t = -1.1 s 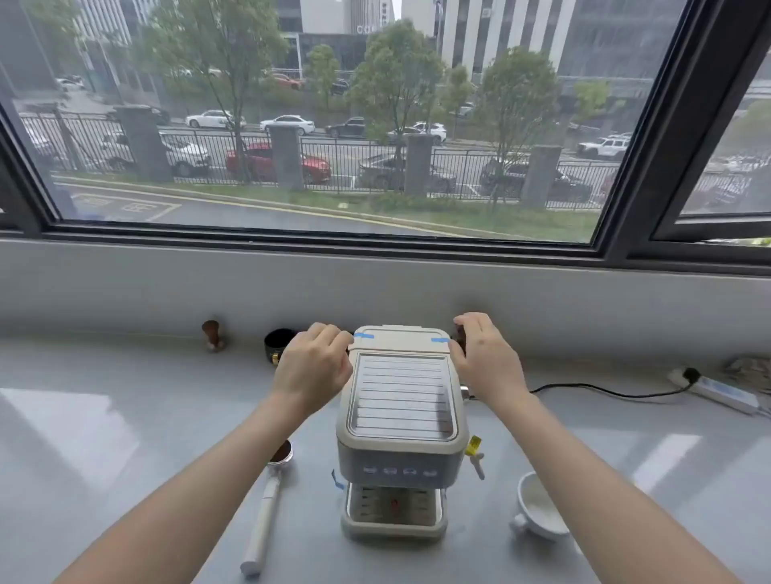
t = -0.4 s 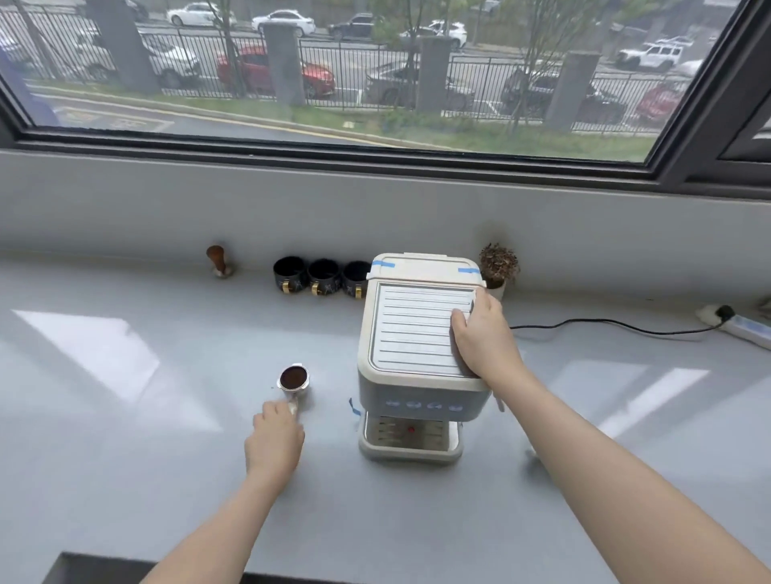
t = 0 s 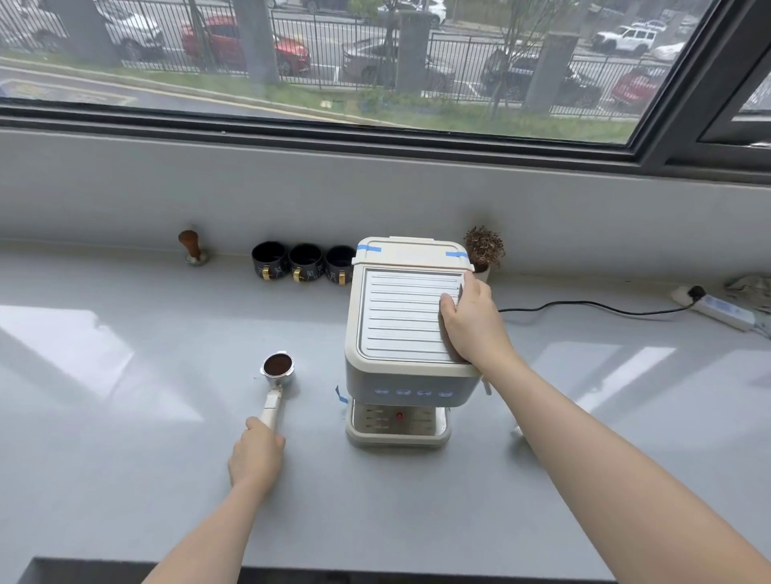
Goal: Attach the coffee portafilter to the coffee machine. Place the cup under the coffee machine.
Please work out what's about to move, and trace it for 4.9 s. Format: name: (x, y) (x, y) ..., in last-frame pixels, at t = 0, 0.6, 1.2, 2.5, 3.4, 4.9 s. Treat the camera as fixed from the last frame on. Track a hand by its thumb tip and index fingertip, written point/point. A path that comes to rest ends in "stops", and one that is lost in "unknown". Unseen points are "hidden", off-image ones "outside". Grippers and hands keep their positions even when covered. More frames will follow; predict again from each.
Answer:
cream-handled portafilter: (271, 407) (322, 449) (362, 423) (377, 422) (407, 428) (404, 437)
left hand: (267, 441)/(261, 441) (305, 480)/(294, 487) (350, 433)/(339, 443) (372, 437)/(366, 436) (422, 440)/(417, 457) (361, 342)/(371, 318)
right hand: (448, 293)/(456, 282) (432, 294)/(451, 268) (434, 294)/(456, 267) (435, 294)/(455, 268) (445, 299)/(458, 272) (522, 431)/(556, 383)

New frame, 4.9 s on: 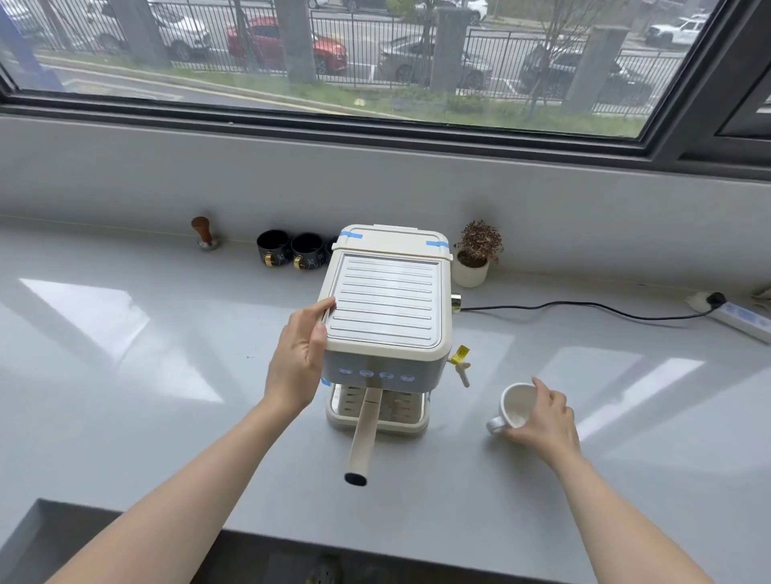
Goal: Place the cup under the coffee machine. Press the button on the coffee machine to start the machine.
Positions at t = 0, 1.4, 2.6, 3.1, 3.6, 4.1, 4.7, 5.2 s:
white cup: (522, 408) (373, 442) (371, 397) stops
left hand: (321, 320)/(336, 299) (340, 447)/(346, 458) (303, 353)/(311, 352) (359, 389)/(334, 326) (353, 382)/(329, 326) stops
right hand: (496, 426)/(538, 380) (347, 480)/(381, 422) (429, 384)/(435, 370) (380, 383)/(434, 331) (384, 378)/(428, 338) (393, 384)/(430, 336) (398, 388)/(430, 337) (405, 390)/(428, 340)

